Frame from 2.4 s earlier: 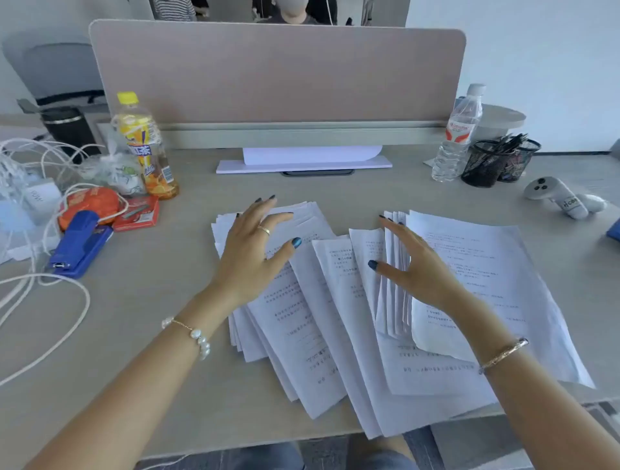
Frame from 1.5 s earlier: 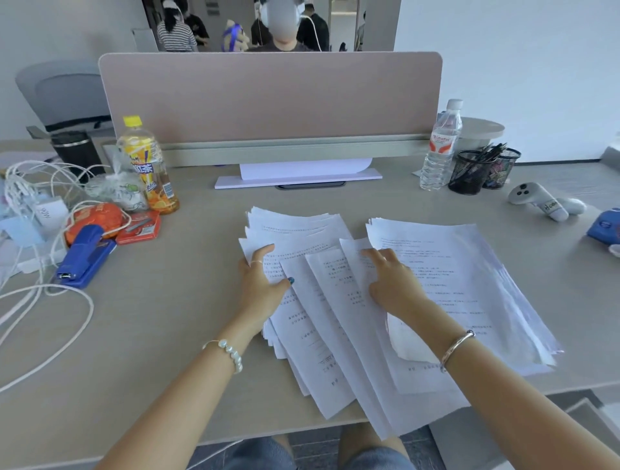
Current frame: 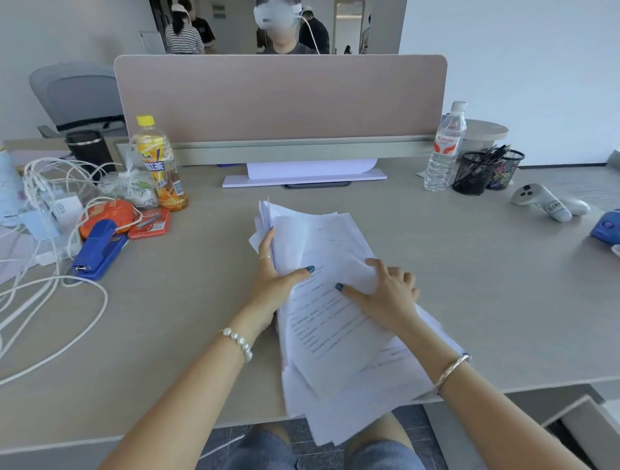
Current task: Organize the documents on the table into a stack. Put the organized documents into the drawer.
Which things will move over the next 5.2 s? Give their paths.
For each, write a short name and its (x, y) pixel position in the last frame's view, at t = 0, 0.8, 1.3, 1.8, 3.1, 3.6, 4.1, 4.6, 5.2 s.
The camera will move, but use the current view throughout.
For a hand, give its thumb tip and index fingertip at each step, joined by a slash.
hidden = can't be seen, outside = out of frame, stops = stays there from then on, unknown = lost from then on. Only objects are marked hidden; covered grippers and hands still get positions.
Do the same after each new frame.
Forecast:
stack of white printed documents: (339, 320) (322, 149) (293, 173) (307, 189) (359, 195) (425, 194) (443, 208) outside outside
left hand: (312, 267)/(278, 226) (281, 179)/(250, 148) (257, 195)/(256, 185) (283, 230)/(278, 220) (319, 240)/(313, 238) (380, 226)/(372, 210) (391, 230)/(393, 223) (547, 248)/(542, 243) outside
right hand: (340, 283)/(366, 259) (347, 216)/(360, 190) (344, 226)/(354, 209) (337, 235)/(338, 218) (377, 251)/(382, 253) (425, 279)/(439, 283) (444, 272)/(450, 263) outside outside

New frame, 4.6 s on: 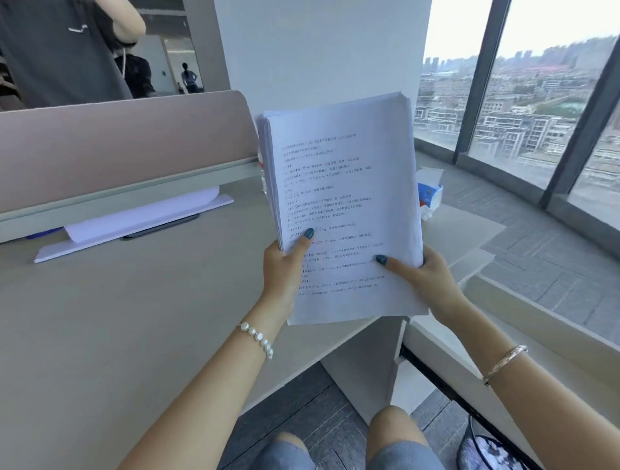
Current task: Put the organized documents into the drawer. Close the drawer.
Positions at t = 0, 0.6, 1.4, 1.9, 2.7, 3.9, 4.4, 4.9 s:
stack of white printed documents: (346, 213) (559, 225) outside (611, 296) (552, 293) stops
light gray desk drawer: (528, 363) (528, 363) (528, 363) (528, 363) (528, 363) (506, 338) (492, 322) (483, 313)
left hand: (315, 230)/(314, 228) (488, 249)/(472, 250) (498, 247)/(486, 236) (492, 251)/(477, 242) (492, 249)/(478, 245) stops
right hand: (379, 258)/(385, 250) (552, 300)/(545, 286) outside outside (549, 361)/(603, 347) (546, 356)/(568, 341) (526, 358)/(559, 323) (497, 339)/(520, 306)

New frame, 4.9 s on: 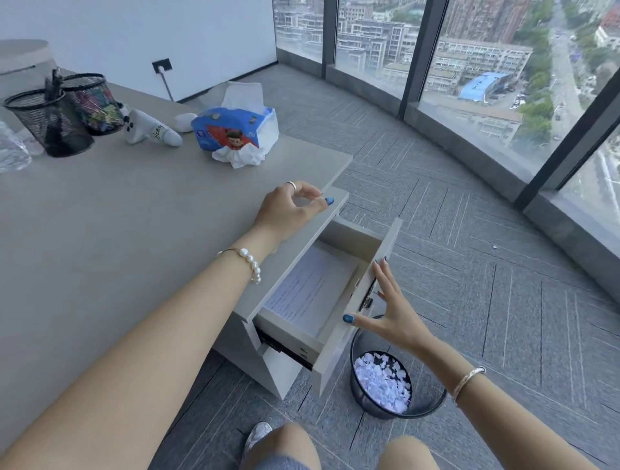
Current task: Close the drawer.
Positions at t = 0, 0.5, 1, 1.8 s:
light gray desk drawer: (325, 296) (304, 281) (299, 266) (302, 264)
right hand: (346, 318)/(373, 257) (297, 296)/(334, 241) (277, 285)/(316, 233) (282, 283)/(312, 243)

